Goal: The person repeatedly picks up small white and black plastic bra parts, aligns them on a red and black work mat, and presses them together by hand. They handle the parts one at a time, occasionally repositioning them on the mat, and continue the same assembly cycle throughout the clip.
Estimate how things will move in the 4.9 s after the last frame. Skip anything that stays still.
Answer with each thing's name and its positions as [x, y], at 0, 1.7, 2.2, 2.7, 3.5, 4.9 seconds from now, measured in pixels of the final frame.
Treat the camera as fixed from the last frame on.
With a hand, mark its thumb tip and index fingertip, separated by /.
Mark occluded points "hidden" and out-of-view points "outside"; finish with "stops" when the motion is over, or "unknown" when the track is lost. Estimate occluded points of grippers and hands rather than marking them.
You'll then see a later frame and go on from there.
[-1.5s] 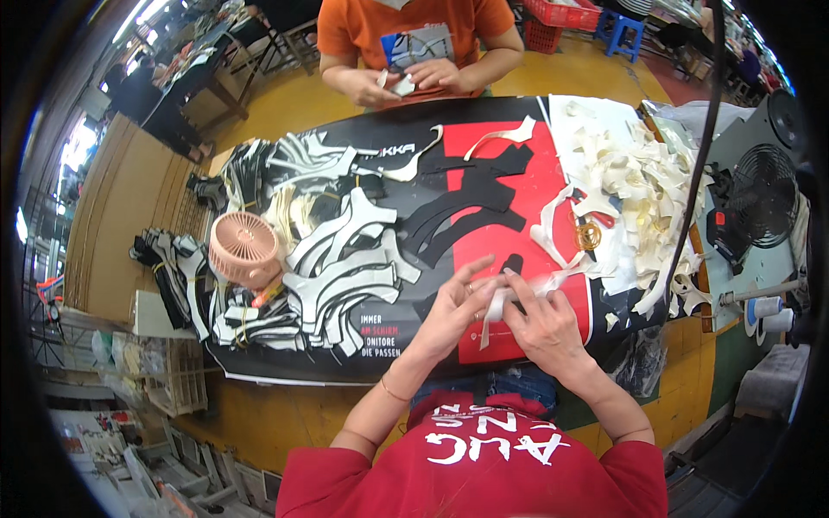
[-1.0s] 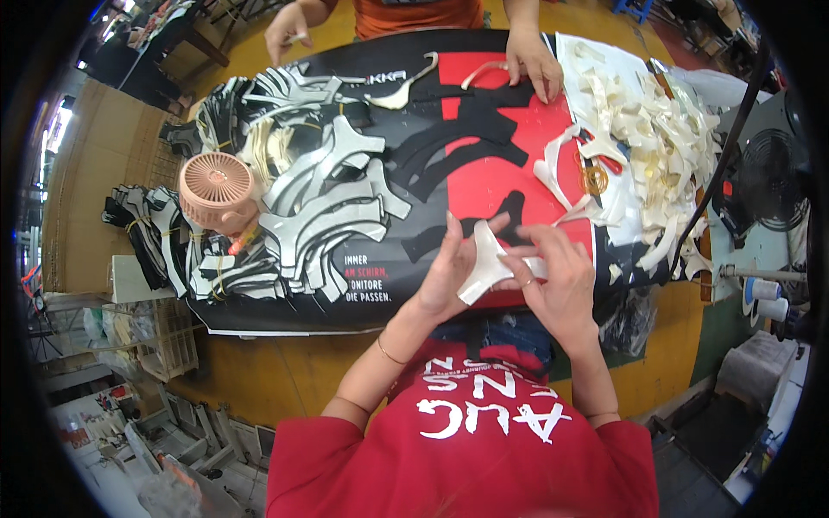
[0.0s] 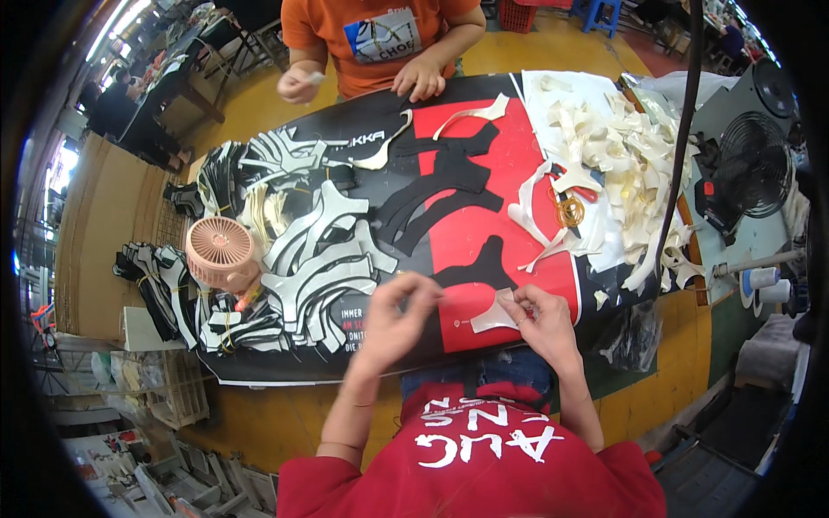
white Y-shaped plastic piece: [500, 315] [542, 276] [541, 272] [541, 272] [532, 291] [511, 318]
right hand: [506, 301]/[515, 301] [554, 264]/[550, 269] [552, 261]/[549, 269] [550, 264]/[549, 270] [543, 278]/[544, 286] [524, 320]/[519, 314]

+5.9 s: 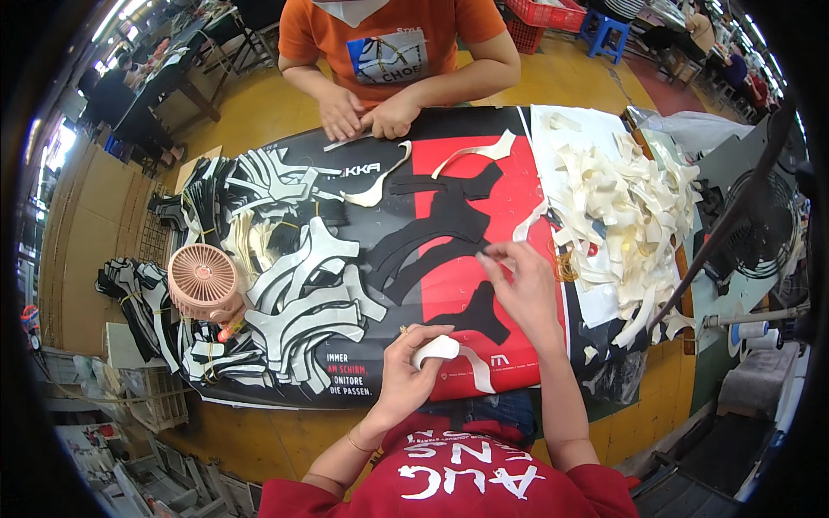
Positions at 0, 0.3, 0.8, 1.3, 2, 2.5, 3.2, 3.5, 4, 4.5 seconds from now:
white Y-shaped plastic piece: [444, 348] [431, 331] [400, 319] [460, 368] [469, 353] [453, 343] [570, 323] [566, 311] [564, 298] [564, 298]
left hand: [441, 348]/[449, 331] [434, 330]/[435, 316] [396, 319]/[403, 306] [455, 369]/[473, 363] [462, 352]/[467, 341] [451, 340]/[455, 328] [565, 316]/[566, 306] [566, 297]/[566, 284] [581, 261]/[581, 243] [595, 160]/[602, 155]
right hand: [483, 259]/[494, 253] [461, 237]/[485, 223] [477, 218]/[494, 208] [495, 328]/[500, 314] [506, 350]/[508, 343] [533, 285]/[538, 283] [577, 228]/[584, 233] [604, 206]/[611, 206] [594, 215]/[596, 209] [689, 180]/[682, 181]

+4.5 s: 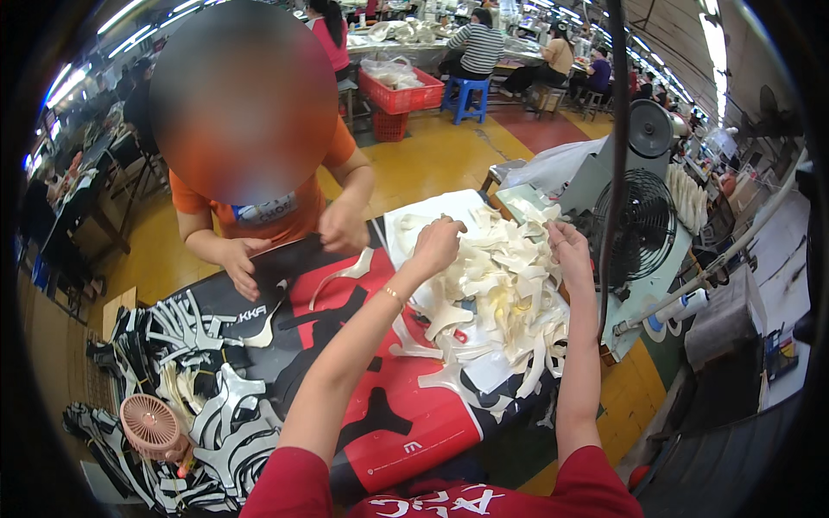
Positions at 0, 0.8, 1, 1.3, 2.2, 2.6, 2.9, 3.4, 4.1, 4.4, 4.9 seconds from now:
white Y-shaped plastic piece: hidden [428, 261] [393, 343] [382, 413] [354, 438] [377, 469] [386, 462] [391, 463] [389, 459] stops
left hand: [454, 243]/[461, 235] [425, 224]/[435, 267] [381, 304]/[407, 330] [369, 425]/[380, 400] [340, 436]/[349, 439] [375, 471]/[368, 469] [385, 475]/[377, 464] [385, 472]/[381, 465] [385, 469]/[383, 462] stops
right hand: [547, 225]/[542, 228] [462, 289]/[467, 244] [427, 333]/[424, 336] [409, 401]/[408, 412] [426, 440]/[431, 443] [394, 479]/[385, 475] [397, 469]/[395, 469] [401, 467]/[390, 467] [395, 469]/[393, 467] [399, 467]/[397, 465] [393, 467]/[391, 461]

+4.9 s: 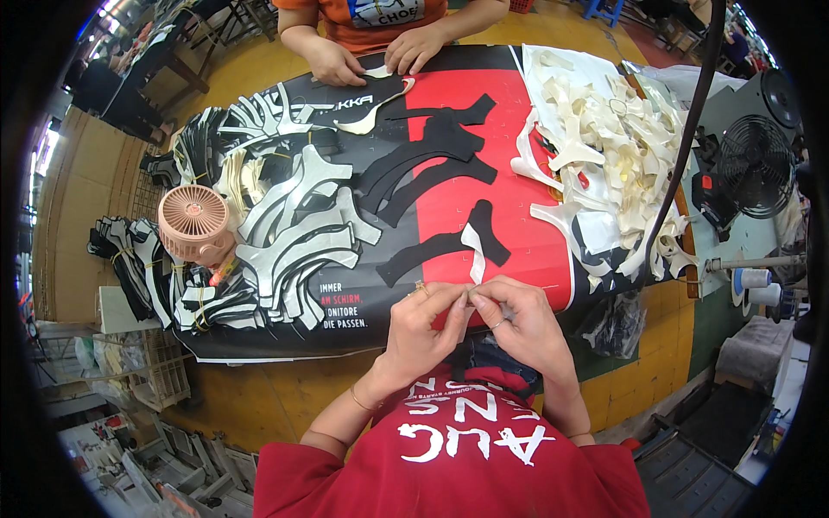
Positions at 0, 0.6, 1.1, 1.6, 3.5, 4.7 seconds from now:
white Y-shaped plastic piece: [475, 284] [479, 281] [473, 280] [463, 269] [450, 265] [484, 259]
left hand: [466, 299]/[468, 285] [466, 296]/[470, 281] [460, 291]/[466, 271] [455, 277]/[458, 261] [435, 253]/[439, 248] [458, 271]/[471, 263]
right hand: [475, 299]/[472, 293] [474, 293]/[478, 291] [475, 287]/[474, 279] [469, 273]/[468, 265] [465, 267]/[475, 262] [466, 280]/[473, 276]

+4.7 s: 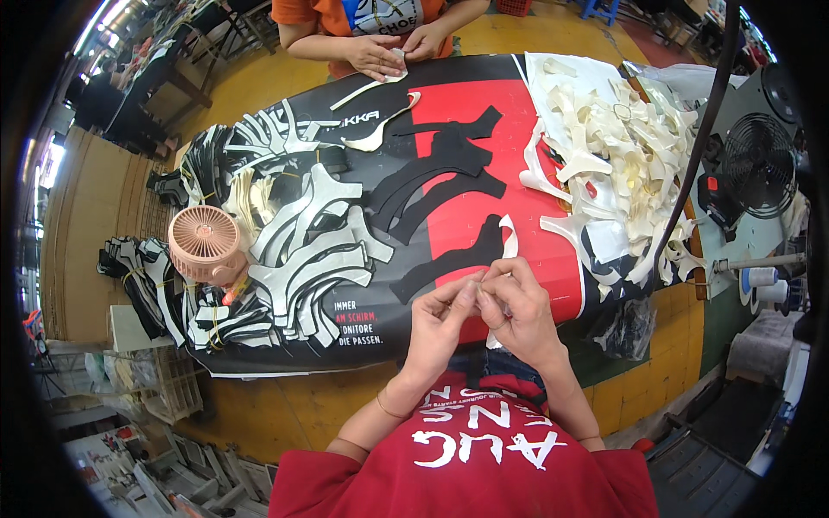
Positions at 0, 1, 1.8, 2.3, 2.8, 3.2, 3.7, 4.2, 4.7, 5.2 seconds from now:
white Y-shaped plastic piece: [496, 275] [360, 307] [454, 327] [509, 328] [487, 354] [494, 325] [487, 255] [488, 257] [485, 262] [484, 267]
left hand: [471, 288]/[483, 278] [304, 296]/[320, 283] [435, 313]/[427, 270] [492, 335]/[494, 345] [472, 357]/[476, 357] [460, 354]/[469, 344] [460, 262]/[459, 250] [461, 266]/[458, 252] [456, 267]/[460, 257] [449, 277]/[471, 243]
right hand: [479, 296]/[486, 291] [674, 273]/[665, 290] [477, 339]/[487, 319] [521, 325]/[521, 324] [525, 351]/[501, 347] [499, 335]/[493, 334] [502, 244]/[501, 245] [500, 239]/[507, 251] [499, 247]/[507, 259] [497, 251]/[504, 261]

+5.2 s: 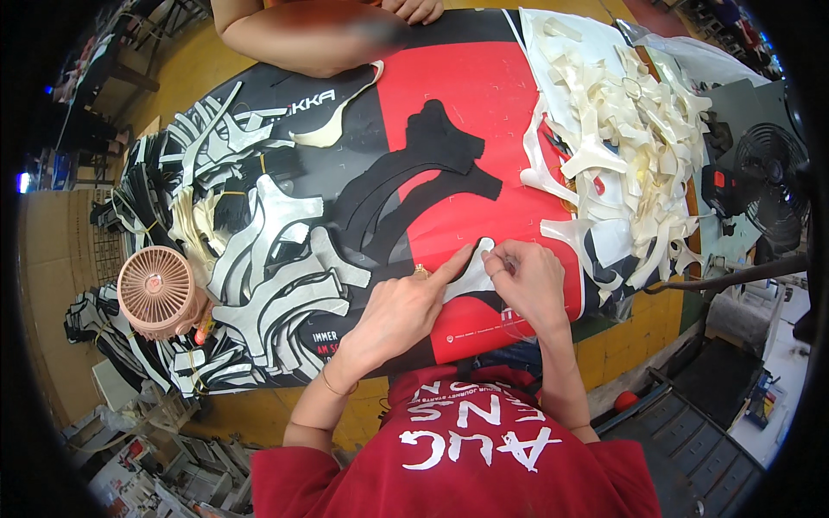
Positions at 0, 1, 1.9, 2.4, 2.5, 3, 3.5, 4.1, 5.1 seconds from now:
white Y-shaped plastic piece: [475, 275] [476, 279] [475, 275] [488, 273] [492, 272] [492, 271] [491, 272] [498, 267] [501, 264]
left hand: [437, 291]/[460, 250] [453, 297]/[479, 239] [447, 294]/[484, 232] [465, 297]/[485, 230] [472, 301]/[485, 232] [472, 302]/[476, 234] [467, 304]/[478, 233] [470, 301]/[486, 231] [471, 305]/[489, 226]
right hand: [490, 256]/[495, 262] [497, 291]/[503, 308] [491, 295]/[508, 314] [511, 305]/[536, 294] [525, 302]/[549, 286] [521, 289]/[541, 290] [515, 305]/[532, 301] [531, 300]/[525, 287] [538, 284]/[556, 255]

